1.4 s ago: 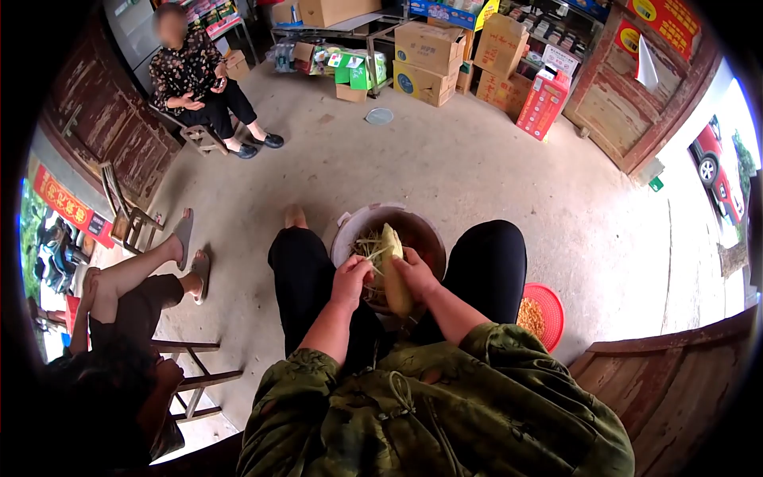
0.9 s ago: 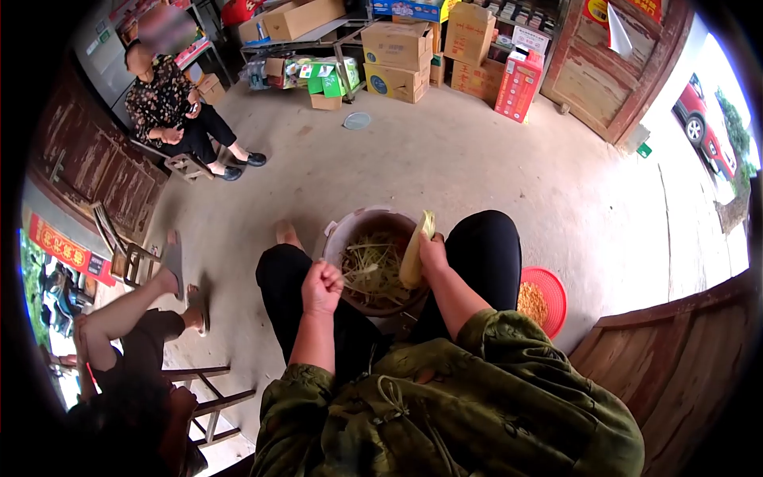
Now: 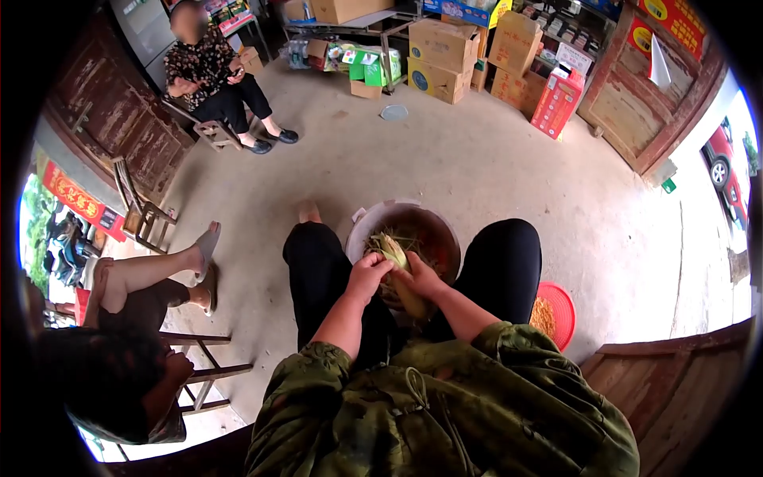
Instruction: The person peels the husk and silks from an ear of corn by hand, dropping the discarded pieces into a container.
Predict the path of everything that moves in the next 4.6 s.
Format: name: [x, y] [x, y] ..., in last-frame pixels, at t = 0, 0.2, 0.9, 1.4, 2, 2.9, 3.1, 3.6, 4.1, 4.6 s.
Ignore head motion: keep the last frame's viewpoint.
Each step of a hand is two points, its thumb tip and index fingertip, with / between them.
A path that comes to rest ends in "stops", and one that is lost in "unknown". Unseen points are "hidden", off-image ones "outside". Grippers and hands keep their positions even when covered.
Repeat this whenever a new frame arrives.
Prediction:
ear of corn: [402, 275] [401, 275] [405, 277] [435, 256] [418, 266] [402, 278] [406, 277] [430, 260] [412, 264] [404, 265]
left hand: [392, 262]/[391, 265] [392, 264]/[391, 266] [397, 268]/[394, 269] [369, 252]/[368, 260] [381, 259]/[385, 252] [391, 264]/[391, 263] [393, 265]/[393, 263] [369, 252]/[370, 253] [394, 261]/[398, 255] [392, 258]/[395, 248]
right hand: [393, 271]/[403, 256] [395, 269]/[402, 256] [402, 262]/[405, 257] [444, 230]/[446, 236] [419, 245]/[417, 244] [398, 265]/[405, 251] [402, 260]/[403, 254] [438, 234]/[439, 236] [420, 246]/[409, 243] [409, 253]/[399, 247]

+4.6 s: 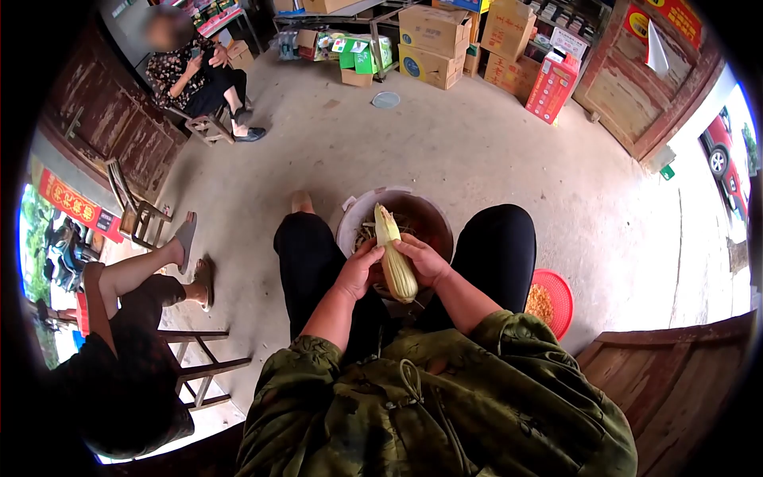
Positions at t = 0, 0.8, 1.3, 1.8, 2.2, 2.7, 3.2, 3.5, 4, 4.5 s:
ear of corn: [393, 254] [386, 253] [386, 253] [387, 258] [397, 254] [435, 235] [392, 254] [388, 252] [388, 257] [407, 249]
left hand: [381, 247]/[384, 237] [379, 249]/[370, 247] [378, 251]/[375, 252] [379, 251]/[375, 254] [381, 251]/[381, 253] [346, 238]/[341, 248] [373, 249]/[377, 244] [380, 250]/[378, 250] [381, 253]/[378, 255] [374, 251]/[378, 253]
right hand: [397, 242]/[388, 236] [383, 256]/[390, 236] [382, 259]/[391, 237] [385, 254]/[387, 245] [399, 242]/[394, 244] [451, 216]/[442, 219] [395, 243]/[389, 240] [387, 251]/[392, 236] [385, 254]/[391, 242] [408, 236]/[405, 239]

